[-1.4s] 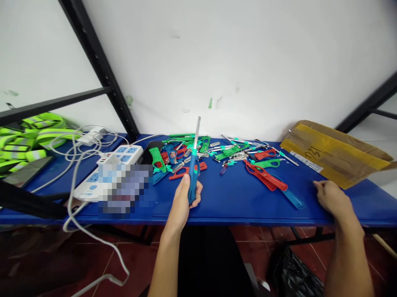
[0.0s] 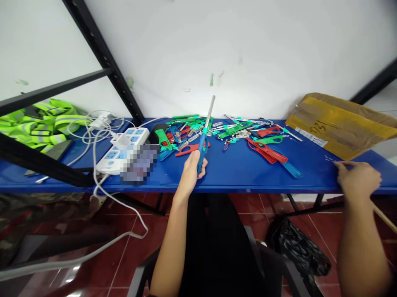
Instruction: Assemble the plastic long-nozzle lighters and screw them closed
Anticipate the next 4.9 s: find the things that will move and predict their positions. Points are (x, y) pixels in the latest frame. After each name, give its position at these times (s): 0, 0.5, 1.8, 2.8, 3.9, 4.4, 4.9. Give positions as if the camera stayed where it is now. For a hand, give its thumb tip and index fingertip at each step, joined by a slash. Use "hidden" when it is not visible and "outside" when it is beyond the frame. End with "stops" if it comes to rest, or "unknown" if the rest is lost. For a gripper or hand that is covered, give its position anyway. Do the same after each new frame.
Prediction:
blue long-nozzle lighter: (204, 137) (201, 135) (192, 145) (185, 133) (195, 129) (197, 128) (193, 128)
left hand: (200, 148)/(204, 159) (198, 147)/(202, 157) (194, 146)/(201, 158) (191, 146)/(194, 155) (197, 150)/(200, 158) (198, 151)/(201, 157) (193, 149)/(204, 160)
right hand: (333, 163)/(341, 164) (339, 150)/(342, 150) (212, 153)/(207, 154) (196, 168)/(195, 170) (196, 170)/(197, 173) (195, 169)/(197, 173) (192, 171)/(198, 177)

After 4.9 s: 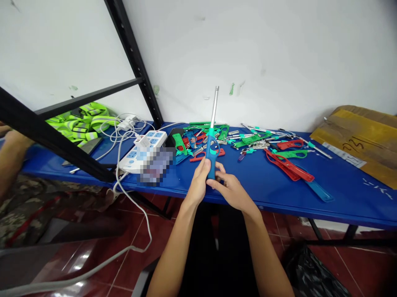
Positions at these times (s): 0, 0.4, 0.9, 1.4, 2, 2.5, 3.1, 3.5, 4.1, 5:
blue long-nozzle lighter: (211, 137) (204, 150) (216, 170) (227, 175) (203, 175) stops
purple-handled screwdriver: (244, 153) (244, 153) (244, 153) (244, 153) (244, 153) (251, 161) (263, 173) (258, 173) (258, 175) (245, 173)
left hand: (211, 158)/(220, 170) (215, 161)/(222, 160) (205, 158)/(179, 152) (219, 170)/(220, 159) (235, 193)/(237, 180) (235, 191)/(238, 182) (233, 193)/(239, 188) stops
right hand: (207, 180)/(212, 187) (218, 170)/(215, 178) (249, 180)/(244, 179) (256, 180)/(253, 181) (241, 173)/(236, 169) (245, 154)/(241, 151) (261, 170)/(276, 149) (254, 171)/(271, 149) (254, 173)/(269, 151) (248, 172)/(240, 159)

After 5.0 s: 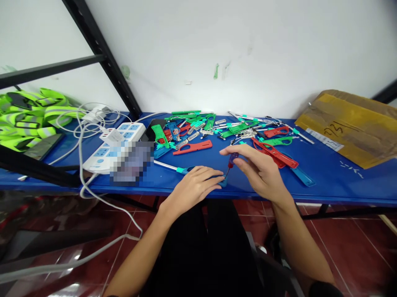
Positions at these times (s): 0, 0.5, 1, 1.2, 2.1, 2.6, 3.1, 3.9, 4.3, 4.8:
right hand: (234, 163)/(224, 150) (231, 159)/(231, 148) (232, 158)/(228, 143) (234, 160)/(234, 146) (232, 164)/(225, 156) (240, 163)/(227, 147) (238, 164)/(232, 152) (233, 163)/(231, 147) (239, 162)/(231, 150) (240, 158)/(232, 146)

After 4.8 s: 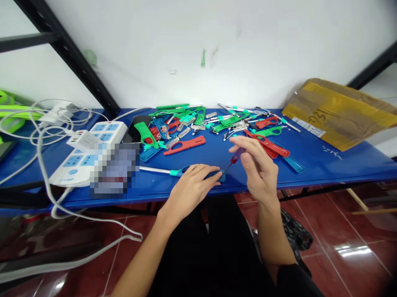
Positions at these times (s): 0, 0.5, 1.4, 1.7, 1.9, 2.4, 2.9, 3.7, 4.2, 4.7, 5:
purple-handled screwdriver: (233, 161) (236, 161) (241, 164) (237, 169) (230, 164) (233, 163) (234, 162) (232, 164) (232, 163) (231, 166) hidden
right hand: (240, 154)/(232, 142) (241, 156)/(228, 144) (248, 158)/(238, 149) (229, 167)/(226, 161) (231, 159)/(222, 151) (242, 159)/(228, 149) (247, 155)/(238, 145) (235, 161)/(234, 150) (236, 159)/(233, 152) (234, 162)/(223, 157) (224, 187)/(218, 179)

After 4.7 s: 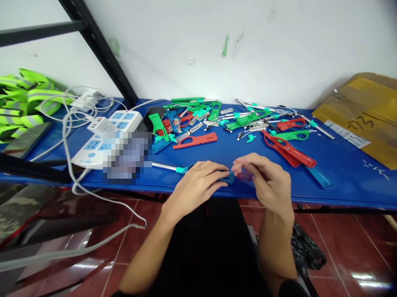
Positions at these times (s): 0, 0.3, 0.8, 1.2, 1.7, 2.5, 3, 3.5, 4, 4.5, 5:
blue long-nozzle lighter: (188, 170) (188, 171) (188, 171) (188, 171) (201, 172) (259, 176) (270, 156) (279, 146) (287, 137) outside hidden
purple-handled screwdriver: (243, 172) hidden hidden hidden (243, 154) stops
left hand: (228, 185)/(230, 177) (226, 182)/(231, 174) (229, 188)/(233, 164) (216, 167)/(209, 141) (188, 195)/(201, 190) (211, 232)/(220, 239) (207, 224)/(214, 230) stops
right hand: (247, 168)/(234, 161) (232, 192)/(226, 184) (213, 247)/(203, 239) (253, 226)/(245, 217) (213, 174)/(210, 162) (267, 178)/(257, 202) (265, 166)/(273, 177) unknown

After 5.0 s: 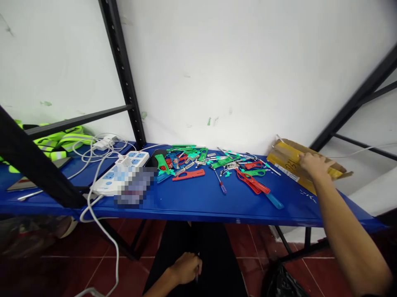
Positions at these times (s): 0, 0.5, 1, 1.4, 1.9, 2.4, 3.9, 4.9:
green lighter shell half: (203, 155) (203, 155) (204, 152) (208, 146) (219, 149) hidden (213, 188) (213, 188)
short white wire with igniter: hidden hidden hidden hidden (200, 190) (206, 207) hidden hidden
metal nozzle with teal collar and wires: hidden hidden hidden hidden hidden hidden (210, 170) (231, 146)
left hand: (193, 271)/(199, 279) (219, 260)/(231, 263) (205, 156)/(202, 153) (204, 150)/(201, 153) (213, 159)/(210, 159) (200, 198)/(203, 195) (200, 169)/(205, 172) (204, 156)/(206, 149)
right hand: (301, 153)/(302, 160) (247, 158)/(246, 155) (213, 162)/(211, 163) (217, 153)/(214, 155) (213, 151)/(214, 150) unknown

